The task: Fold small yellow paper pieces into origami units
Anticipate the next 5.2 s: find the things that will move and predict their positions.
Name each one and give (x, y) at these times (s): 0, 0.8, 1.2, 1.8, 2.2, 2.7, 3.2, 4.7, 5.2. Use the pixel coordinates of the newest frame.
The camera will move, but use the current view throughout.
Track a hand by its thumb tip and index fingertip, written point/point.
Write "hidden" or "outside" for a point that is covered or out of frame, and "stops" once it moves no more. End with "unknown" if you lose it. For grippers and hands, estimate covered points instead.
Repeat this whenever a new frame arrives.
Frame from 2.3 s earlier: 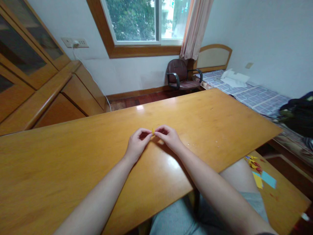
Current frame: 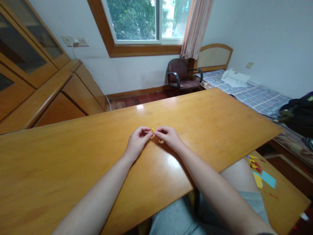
left hand: (153, 133)/(150, 131) (154, 135)/(153, 137) (155, 137)/(154, 140) (156, 137)/(155, 138) (156, 137)/(155, 140) (153, 135)/(152, 138) stops
right hand: (154, 133)/(154, 134) (154, 134)/(156, 136) (154, 133)/(155, 134) (155, 132)/(157, 135) (155, 133)/(158, 137) (153, 132)/(155, 137) (154, 135)/(157, 140) stops

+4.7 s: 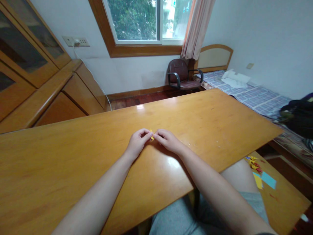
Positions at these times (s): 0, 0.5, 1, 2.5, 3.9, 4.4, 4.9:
small folded yellow paper: (153, 137) (154, 131) stops
right hand: (153, 136)/(156, 142) (155, 133)/(157, 139) (154, 134)/(157, 140) (158, 130)/(157, 131) (157, 133)/(153, 128) (157, 132)/(154, 128) (157, 131)/(156, 128)

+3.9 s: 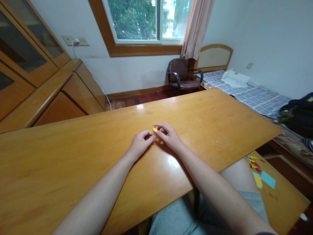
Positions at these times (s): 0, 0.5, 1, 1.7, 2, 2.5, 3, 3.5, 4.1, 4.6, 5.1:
left hand: (156, 137)/(154, 140) (157, 137)/(156, 140) (156, 137)/(155, 140) (153, 136)/(155, 133) (153, 135)/(156, 134) (154, 136)/(155, 133) (153, 135)/(155, 134) (152, 134)/(153, 135) (151, 134)/(151, 132) stops
right hand: (157, 132)/(153, 127) (157, 131)/(154, 128) (157, 131)/(156, 128) (156, 131)/(156, 129) (156, 131)/(156, 129) (157, 132)/(155, 129) (156, 133)/(156, 130) (155, 134)/(155, 132) (155, 135)/(153, 133) stops

